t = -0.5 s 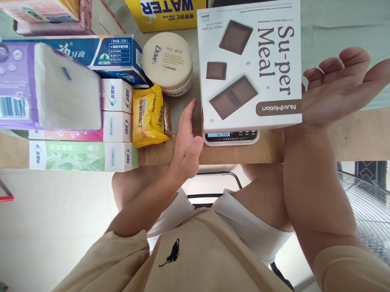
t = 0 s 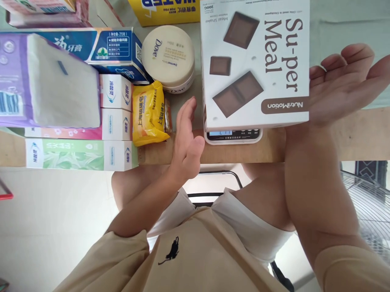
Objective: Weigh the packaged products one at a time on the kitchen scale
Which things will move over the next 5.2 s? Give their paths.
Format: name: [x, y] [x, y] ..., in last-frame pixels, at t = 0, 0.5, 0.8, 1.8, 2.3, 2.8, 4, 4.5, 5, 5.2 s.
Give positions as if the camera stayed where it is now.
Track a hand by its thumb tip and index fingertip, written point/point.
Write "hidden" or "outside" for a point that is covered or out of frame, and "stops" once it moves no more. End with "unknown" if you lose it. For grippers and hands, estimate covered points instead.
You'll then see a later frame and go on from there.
white Super Meal box: [255, 63] [255, 63] [247, 72] [254, 53] [356, 56] hidden outside outside hidden hidden

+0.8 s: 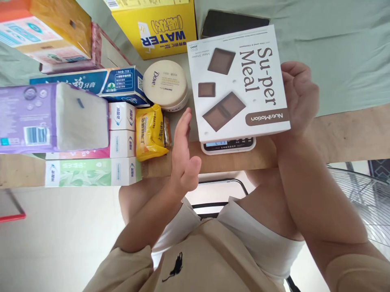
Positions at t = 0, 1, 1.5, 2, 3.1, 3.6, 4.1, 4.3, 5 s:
white Super Meal box: [239, 84] [244, 68] [342, 61] hidden outside outside hidden hidden hidden
yellow soap packet: [151, 132] [151, 132] [151, 132] [151, 132] [151, 132] [151, 132] [151, 132] [151, 132] [149, 119]
right hand: [294, 79]/[282, 71] [315, 79]/[274, 56] [388, 88]/outside unknown

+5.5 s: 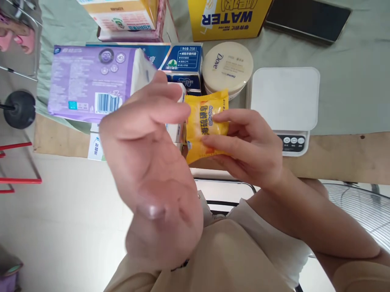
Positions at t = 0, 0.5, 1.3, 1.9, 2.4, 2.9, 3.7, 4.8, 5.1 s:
yellow soap packet: [206, 124] [306, 92] [313, 94] [313, 94] [294, 95] [294, 94] [331, 100] [344, 93] [344, 93]
brown cocoa packet: hidden [207, 118] [207, 118] [207, 118] [207, 118] [207, 118] [207, 118] [216, 132] [298, 112]
right hand: [211, 156]/[203, 145] [290, 118]/[298, 101] [354, 105]/[350, 78] [350, 104]/[351, 79] [286, 113]/[299, 97] [289, 108]/[303, 94] [337, 117]/[341, 99] [222, 134]/[207, 125] [303, 130]/[318, 106]

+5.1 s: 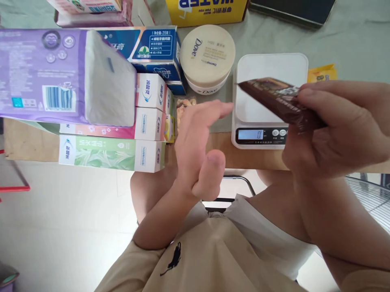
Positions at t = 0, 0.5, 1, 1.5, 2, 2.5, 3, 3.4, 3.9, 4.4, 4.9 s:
brown cocoa packet: [282, 101] [278, 88] [278, 88] [274, 87] [276, 90] [329, 83] [327, 85] stops
clear-wrapped pastry: [184, 112] [184, 112] [184, 112] [184, 112] [184, 112] [184, 112] [196, 118] [206, 124] [242, 128] [290, 96] [292, 86]
left hand: [222, 154]/[244, 112] [242, 135]/[262, 114] [245, 131]/[253, 121] [249, 127]/[259, 121] [246, 138]/[266, 130] [253, 136]/[267, 128] [231, 122]/[226, 108] [218, 132]/[208, 113] [255, 146]/[250, 103] [290, 138]/[302, 75] [279, 113]/[269, 96]
right hand: [288, 122]/[301, 92] [340, 115]/[316, 89] [335, 103]/[306, 103] [247, 125]/[254, 99] [294, 106]/[272, 108] [320, 103]/[324, 72] [385, 99]/[386, 50] [319, 116]/[323, 82] [285, 140]/[283, 117] [298, 107]/[302, 103] [305, 104]/[308, 99]

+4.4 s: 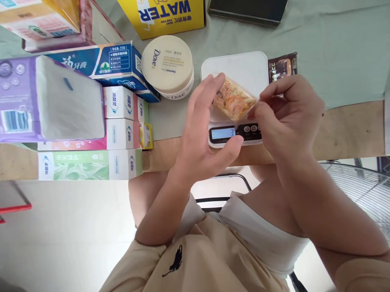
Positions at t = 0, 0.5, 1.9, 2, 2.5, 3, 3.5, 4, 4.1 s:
clear-wrapped pastry: [233, 99] [231, 91] [248, 100] [257, 98] [310, 108] [292, 136] [289, 140] stops
left hand: [241, 137]/[233, 80] [222, 116]/[218, 101] [237, 133]/[245, 117] [245, 142]/[257, 123] [275, 163]/[300, 135] [277, 136]/[290, 126] [259, 132]/[258, 130] unknown
right hand: [256, 106]/[257, 102] [261, 102]/[263, 97] [248, 116]/[242, 110] [250, 116]/[244, 112] [295, 125]/[319, 90] [288, 141]/[299, 127] [277, 140]/[276, 130] [121, 149]/[106, 132] [118, 149]/[102, 130]

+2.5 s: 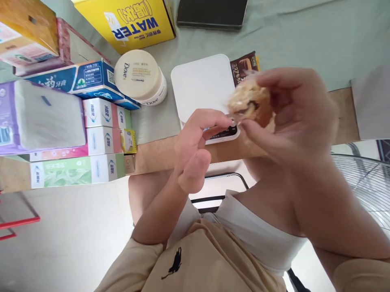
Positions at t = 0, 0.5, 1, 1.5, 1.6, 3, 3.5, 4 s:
clear-wrapped pastry: [251, 104] [262, 131] [261, 134] stops
purple tissue pack: [40, 118] [40, 118] [40, 118] [40, 118] [40, 118] [179, 35] [176, 67] [176, 67]
left hand: [208, 156]/[235, 129] [191, 131]/[225, 122] [178, 129]/[195, 127] outside outside [85, 113]/[139, 60] [131, 108]/[142, 80] [142, 122]/[129, 75]
right hand: [246, 120]/[253, 87] [258, 135]/[268, 121] [231, 135]/[232, 126] [94, 155]/[78, 141] [91, 156]/[75, 140] [229, 38]/[222, 39] unknown

